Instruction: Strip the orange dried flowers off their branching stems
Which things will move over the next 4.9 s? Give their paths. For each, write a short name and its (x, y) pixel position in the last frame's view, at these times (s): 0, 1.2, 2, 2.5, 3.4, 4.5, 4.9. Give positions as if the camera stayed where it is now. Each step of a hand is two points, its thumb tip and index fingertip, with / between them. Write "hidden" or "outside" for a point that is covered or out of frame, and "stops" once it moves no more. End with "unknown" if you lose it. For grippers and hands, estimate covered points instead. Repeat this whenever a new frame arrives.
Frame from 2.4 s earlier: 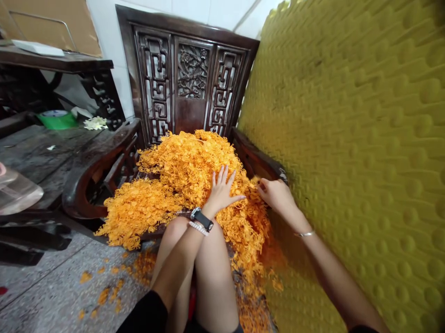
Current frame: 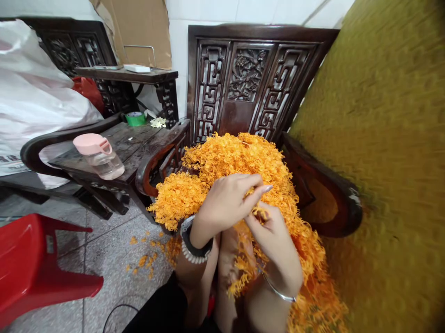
orange flower sprig with branching stem: (250, 236) (242, 224) (243, 215) (249, 210) (248, 219) (259, 217) (253, 192)
left hand: (271, 188)/(260, 197) (254, 200)/(255, 202) (233, 173)/(236, 186) (202, 167)/(209, 193) (253, 179)/(244, 198) (216, 159)/(214, 183) (238, 169)/(247, 174)
right hand: (242, 207)/(240, 211) (234, 205)/(235, 217) (260, 191)/(249, 204) (289, 162)/(280, 192) (266, 170)/(250, 165) (291, 179)/(283, 199) (266, 173)/(260, 183)

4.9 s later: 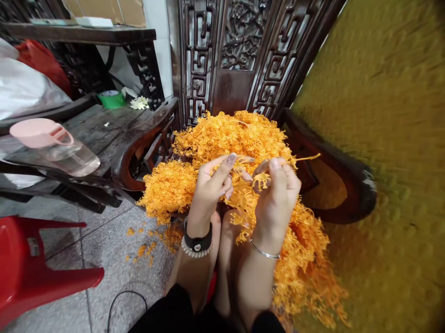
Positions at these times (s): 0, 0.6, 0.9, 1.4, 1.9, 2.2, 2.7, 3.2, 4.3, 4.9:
orange flower sprig with branching stem: (254, 185) (255, 192) (252, 194) (259, 214) (276, 213) (275, 210) (250, 200) (251, 273) (247, 203) (243, 200)
left hand: (234, 156)/(247, 162) (253, 169)/(240, 189) (275, 190)/(258, 196) (245, 189)/(240, 212) (242, 193)/(248, 214) (266, 202)/(241, 214) (248, 182)/(249, 191) unknown
right hand: (272, 160)/(264, 173) (282, 163)/(264, 192) (278, 157)/(266, 185) (281, 170)/(274, 188) (345, 177)/(322, 200) (350, 184)/(323, 200) (244, 203)/(273, 206) (266, 243)/(283, 245) (265, 167)/(277, 180) (255, 171)/(271, 191)

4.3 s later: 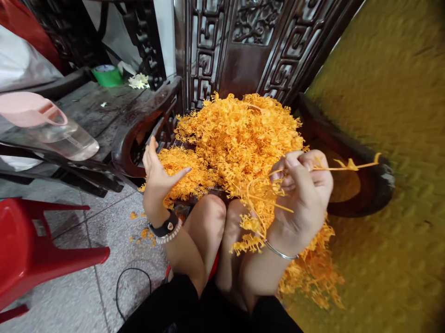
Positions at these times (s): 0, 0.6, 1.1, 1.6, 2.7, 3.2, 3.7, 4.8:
orange flower sprig with branching stem: (263, 196) (261, 194) (264, 197) (253, 218) (263, 184) (264, 183) (263, 177) (287, 205)
left hand: (189, 169)/(158, 136) (270, 188)/(255, 201) (269, 173)/(258, 197) (253, 175)/(246, 206) (170, 156)/(169, 156) (158, 166)/(166, 162) (271, 199)/(259, 184) (284, 229)/(272, 237)
right hand: (288, 158)/(301, 172) (278, 162)/(295, 185) (296, 169)/(287, 175) (289, 191)/(281, 224) (340, 149)/(309, 180) (337, 145)/(312, 174) (318, 153)/(293, 178) (336, 157)/(338, 177)

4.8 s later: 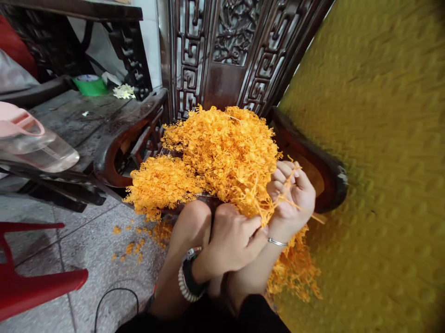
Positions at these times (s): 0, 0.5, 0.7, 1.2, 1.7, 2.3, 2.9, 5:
orange flower sprig with branching stem: (264, 203) (257, 231) (250, 242) (239, 218) (230, 208) (260, 210) (261, 213) (227, 195)
right hand: (298, 160)/(301, 177) (307, 161)/(298, 184) (305, 159)/(297, 183) (292, 151)/(282, 179) (299, 154)/(289, 179) (329, 164)/(324, 186) (337, 170)/(327, 193) (265, 184)/(254, 177)

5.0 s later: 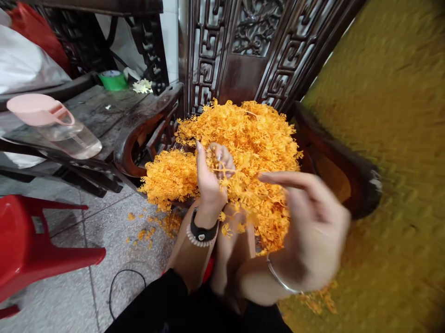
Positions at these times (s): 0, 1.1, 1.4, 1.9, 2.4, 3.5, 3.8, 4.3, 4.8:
orange flower sprig with branching stem: (240, 192) (239, 188) (246, 195) (246, 195) (250, 199) (247, 197) (254, 205) (252, 205) (261, 213)
left hand: (199, 137)/(217, 161) (222, 144)/(220, 181) (234, 142)/(238, 168) (264, 173)/(241, 181) (251, 159)/(236, 186) (266, 190)/(248, 188) (263, 176)/(248, 191) (257, 166)/(247, 188) (230, 157)/(224, 188)
right hand: (283, 184)/(270, 176) (256, 173)/(266, 191) (249, 178)/(257, 186) (235, 187)/(249, 197) (261, 177)/(254, 204) (236, 202)/(240, 217) (250, 195)/(253, 214) (264, 193)/(268, 220) (265, 160)/(252, 196)

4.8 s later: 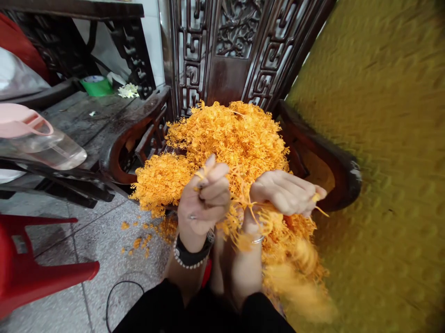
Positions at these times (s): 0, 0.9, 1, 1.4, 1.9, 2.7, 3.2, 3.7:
orange flower sprig with branching stem: (250, 211) (243, 193) (241, 193) (245, 194) (270, 210) (244, 203) (247, 190) (239, 196)
left hand: (214, 157)/(211, 189) (261, 193)/(253, 177) (256, 182)/(255, 172) (248, 180)/(245, 187) (200, 169)/(206, 194) (258, 177)/(257, 190) (237, 161)/(248, 168) (253, 192)/(250, 183)
right hand: (250, 158)/(242, 195) (266, 156)/(241, 159) (261, 154)/(236, 155) (247, 168)/(245, 179) (322, 167)/(303, 194) (264, 158)/(264, 188) (289, 148)/(274, 174) (273, 155)/(254, 170)

